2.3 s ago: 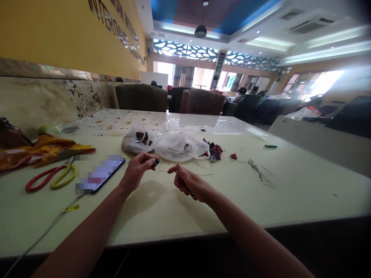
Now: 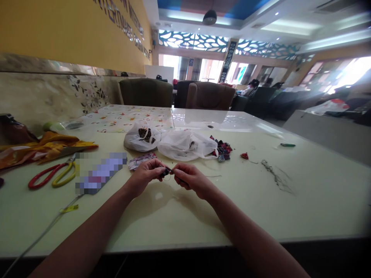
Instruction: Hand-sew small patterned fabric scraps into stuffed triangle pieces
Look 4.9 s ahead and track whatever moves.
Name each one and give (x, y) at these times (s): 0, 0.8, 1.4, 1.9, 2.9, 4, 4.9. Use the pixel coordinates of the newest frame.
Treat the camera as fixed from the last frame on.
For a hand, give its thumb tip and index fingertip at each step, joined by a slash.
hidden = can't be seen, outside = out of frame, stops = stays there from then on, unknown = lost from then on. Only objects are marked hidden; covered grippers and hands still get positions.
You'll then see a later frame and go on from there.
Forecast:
red-handled thread snips: (177, 175) (176, 176) (170, 189) (175, 187) stops
small dark patterned fabric piece: (165, 172) (166, 174) (163, 165) (168, 167) (171, 173) (159, 164) (160, 167)
sewing needle with thread: (212, 176) (212, 176) (212, 176) (212, 176) (212, 176) (211, 176) outside
left hand: (167, 169)/(165, 170) (166, 171)/(166, 171) (163, 163)/(162, 163) (169, 167)/(168, 164) (174, 174)/(174, 171) (161, 162)/(159, 161) (163, 164)/(161, 163)
right hand: (173, 170)/(175, 177) (173, 172)/(176, 178) (168, 185)/(168, 182) (179, 169)/(173, 168) (175, 173)/(176, 178) (222, 180)/(219, 182) outside

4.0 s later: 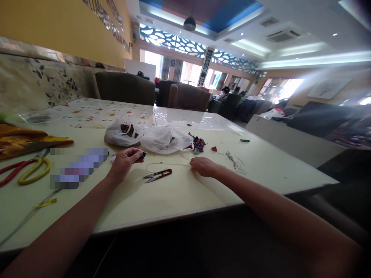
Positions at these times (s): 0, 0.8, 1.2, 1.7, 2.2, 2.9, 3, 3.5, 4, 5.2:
small dark patterned fabric piece: (143, 155) (143, 158) (142, 158) (145, 157) (150, 161) (151, 159) (150, 159) (150, 158) (148, 157) (151, 160)
sewing needle with thread: (188, 164) (288, 156) (172, 162) (173, 141) (152, 155) (159, 150) (158, 150) (157, 151) (157, 148) (159, 153)
left hand: (144, 153)/(143, 153) (146, 154)/(144, 155) (145, 154)/(143, 155) (147, 154)/(146, 156) (153, 158)/(152, 159) (152, 158)/(151, 158) (152, 157)/(151, 157) (151, 157)/(152, 158) (150, 157)/(151, 156) (152, 161)/(155, 160)
right hand: (197, 168)/(194, 170) (300, 137)/(306, 143) (175, 161)/(175, 162) (174, 142)/(173, 143) (152, 159)/(155, 162) (159, 156)/(162, 160) (158, 158)/(159, 161) (157, 158)/(156, 161) (161, 156)/(157, 158) (162, 161)/(159, 164)

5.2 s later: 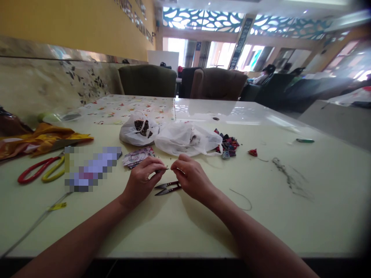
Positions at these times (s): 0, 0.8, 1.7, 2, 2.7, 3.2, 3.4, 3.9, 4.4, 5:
left hand: (163, 170)/(168, 169) (162, 166)/(163, 166) (162, 165)/(163, 166) (162, 166)/(164, 166) (159, 162)/(160, 162) (162, 164)/(162, 164) (161, 163)/(161, 163) (163, 165)/(163, 165) stops

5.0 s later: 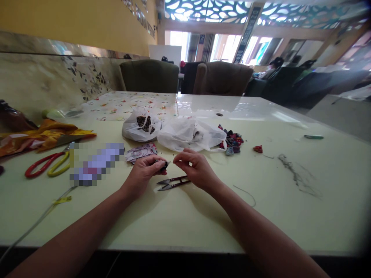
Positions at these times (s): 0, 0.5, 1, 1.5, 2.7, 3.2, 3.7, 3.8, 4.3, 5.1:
small dark patterned fabric piece: (165, 165) (166, 169) (167, 169) (167, 168) (151, 155) (149, 154) (150, 153) (150, 154) (166, 166) (166, 164)
sewing needle with thread: (172, 162) (171, 166) (170, 165) (169, 163) (215, 132) (233, 135) (243, 132) (240, 133) (170, 164) (171, 164)
left hand: (166, 163)/(166, 163) (168, 166)/(168, 166) (168, 165)/(168, 167) (171, 166)/(169, 167) (154, 152)/(154, 154) (151, 149)/(151, 151) (151, 150)/(151, 151) (152, 150)/(153, 152) (170, 165)/(167, 165) (166, 161)/(164, 161)
right hand: (176, 162)/(173, 166) (176, 165)/(173, 168) (172, 165)/(172, 168) (171, 166)/(170, 169) (239, 123)/(242, 126) (249, 125)/(251, 127) (248, 128)/(247, 129) (242, 128)/(242, 130) (169, 166)/(170, 168) (176, 163)/(173, 168)

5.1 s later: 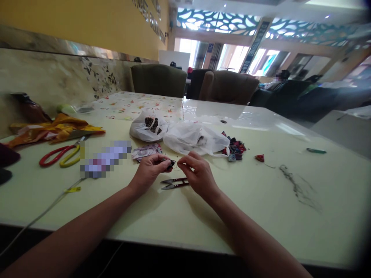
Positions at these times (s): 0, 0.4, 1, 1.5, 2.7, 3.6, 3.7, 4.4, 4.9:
right hand: (181, 164)/(179, 168) (181, 164)/(178, 169) (182, 164)/(180, 170) (181, 166)/(175, 163) (179, 164)/(176, 166) (179, 165)/(177, 167) (179, 166)/(177, 168) (177, 166)/(175, 169) (184, 161)/(186, 166)

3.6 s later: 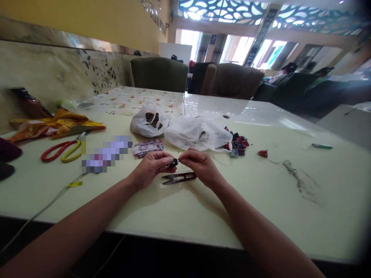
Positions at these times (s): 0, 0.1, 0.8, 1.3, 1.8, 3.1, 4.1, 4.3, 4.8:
small dark patterned fabric piece: (174, 163) (174, 163) (173, 165) (171, 159) (176, 164) (172, 159) (150, 144) (151, 142) (147, 142)
sewing needle with thread: (179, 159) (178, 159) (177, 161) (182, 157) (178, 161) (173, 156) (204, 173) (217, 162) (251, 146)
left hand: (175, 159)/(175, 160) (175, 160)/(175, 161) (175, 160)/(174, 163) (171, 155)/(171, 156) (177, 160)/(175, 163) (177, 160)/(174, 166) (152, 140)/(150, 142) (151, 139)/(149, 142) (148, 139)/(146, 141)
right hand: (181, 160)/(178, 162) (180, 160)/(179, 163) (179, 161)/(177, 164) (185, 156)/(187, 161) (181, 160)/(183, 166) (176, 158)/(174, 165) (224, 165)/(224, 170) (243, 151)/(240, 158) (291, 132)/(294, 134)

